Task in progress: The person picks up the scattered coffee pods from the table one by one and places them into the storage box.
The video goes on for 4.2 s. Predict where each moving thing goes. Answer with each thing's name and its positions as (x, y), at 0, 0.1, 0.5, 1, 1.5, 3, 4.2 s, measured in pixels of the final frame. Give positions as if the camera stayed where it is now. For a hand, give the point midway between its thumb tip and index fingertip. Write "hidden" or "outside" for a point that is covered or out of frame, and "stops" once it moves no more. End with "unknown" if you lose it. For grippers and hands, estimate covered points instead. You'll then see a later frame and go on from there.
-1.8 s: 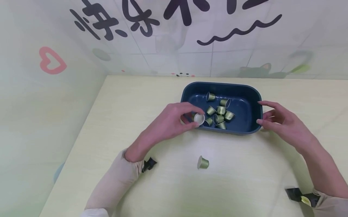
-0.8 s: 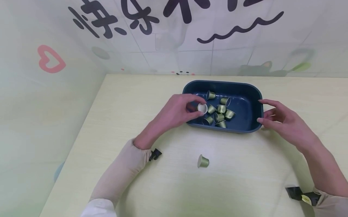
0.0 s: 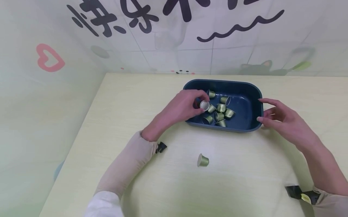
left hand: (201, 107) (201, 106) (202, 105) (204, 104) (205, 103) (206, 105) (208, 104)

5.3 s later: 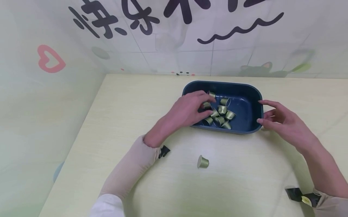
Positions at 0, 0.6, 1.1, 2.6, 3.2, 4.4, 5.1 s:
left hand: (208, 108) (209, 113) (209, 120) (208, 149) (205, 159) (199, 171) (200, 170)

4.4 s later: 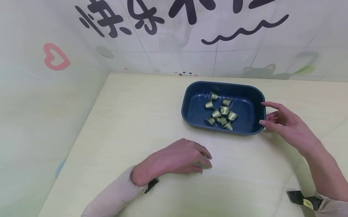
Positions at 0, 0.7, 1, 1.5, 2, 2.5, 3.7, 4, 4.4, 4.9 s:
green coffee pod: (204, 163) (204, 164) (205, 164) (207, 159) (206, 155) (204, 146) (200, 120) (201, 117) (202, 112) (203, 111)
left hand: (200, 171) (202, 170) (202, 167) (203, 162) (203, 157) (201, 149) (199, 122) (200, 119) (200, 116) (202, 115)

